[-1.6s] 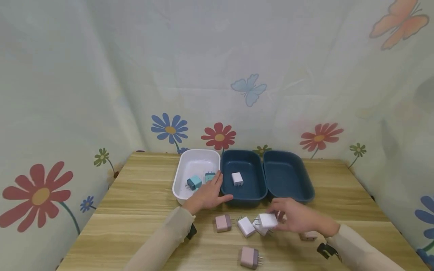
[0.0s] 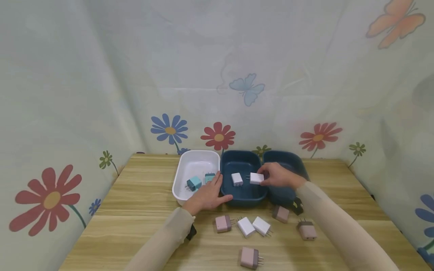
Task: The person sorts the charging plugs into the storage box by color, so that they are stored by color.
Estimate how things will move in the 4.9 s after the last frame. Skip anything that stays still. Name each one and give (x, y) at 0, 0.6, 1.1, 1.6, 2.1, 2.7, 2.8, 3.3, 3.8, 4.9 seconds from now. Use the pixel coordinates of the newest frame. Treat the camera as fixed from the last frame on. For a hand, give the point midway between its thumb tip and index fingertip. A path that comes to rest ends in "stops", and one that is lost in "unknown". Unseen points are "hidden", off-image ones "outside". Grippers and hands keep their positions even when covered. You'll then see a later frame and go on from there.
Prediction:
right hand: (253, 178) (249, 174) (249, 172) (250, 171) (253, 182) (258, 205) (259, 208) (254, 220) (253, 224) (254, 217)

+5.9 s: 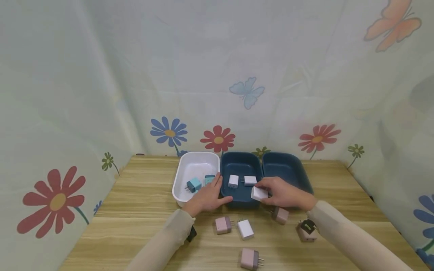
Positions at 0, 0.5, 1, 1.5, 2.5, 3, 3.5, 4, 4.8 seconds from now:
white charging plug: (259, 193) (257, 188) (256, 190) (254, 193) (249, 197) stops
right hand: (252, 192) (250, 186) (248, 187) (248, 189) (249, 192) (250, 208) (250, 224) (245, 227) (246, 226)

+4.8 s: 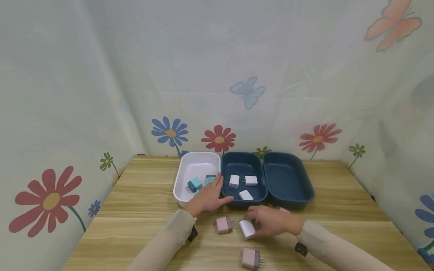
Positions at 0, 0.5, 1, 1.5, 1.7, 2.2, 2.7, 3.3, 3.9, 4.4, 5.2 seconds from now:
white charging plug: (247, 229) (252, 224) (254, 207) (251, 194) (249, 191) (244, 191) (239, 192) (234, 192) stops
right hand: (243, 226) (246, 222) (249, 206) (246, 193) (245, 191) (239, 191) (235, 191) (236, 186) (257, 175) (279, 174) (296, 186)

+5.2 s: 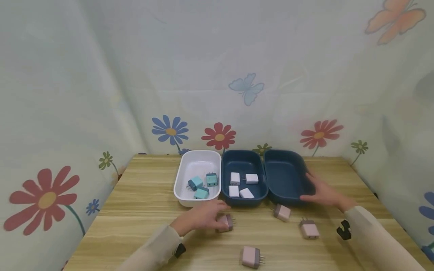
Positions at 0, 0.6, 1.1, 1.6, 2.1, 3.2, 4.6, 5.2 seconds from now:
pink charging plug: (225, 223) (225, 222) (227, 219) (245, 210) (262, 192) (278, 178) (284, 179) (284, 179)
left hand: (225, 216) (221, 223) (224, 219) (241, 209) (257, 190) (272, 179) (259, 188) (249, 226)

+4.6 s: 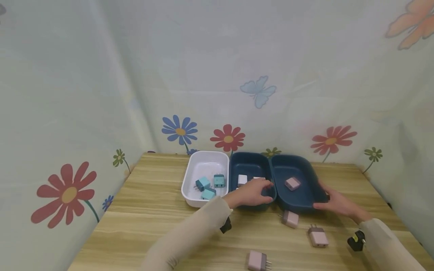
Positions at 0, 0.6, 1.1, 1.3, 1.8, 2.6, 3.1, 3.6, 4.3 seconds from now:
pink charging plug: (257, 261) (257, 261) (257, 261) (257, 261) (258, 256) (265, 225) (276, 205) (287, 192) (288, 187)
left hand: (267, 191) (257, 229) (250, 253) (251, 257) (252, 254) (260, 223) (271, 204) (282, 191) (282, 186)

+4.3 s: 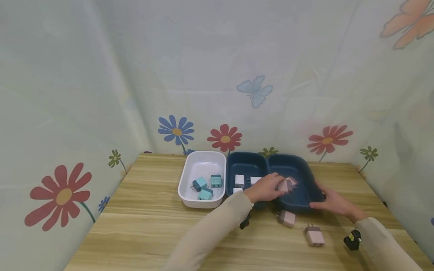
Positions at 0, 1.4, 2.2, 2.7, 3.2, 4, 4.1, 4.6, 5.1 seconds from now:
left hand: (279, 186) (268, 179) (272, 199) (279, 215) (280, 218) (282, 220) (282, 220) (281, 221) (278, 223)

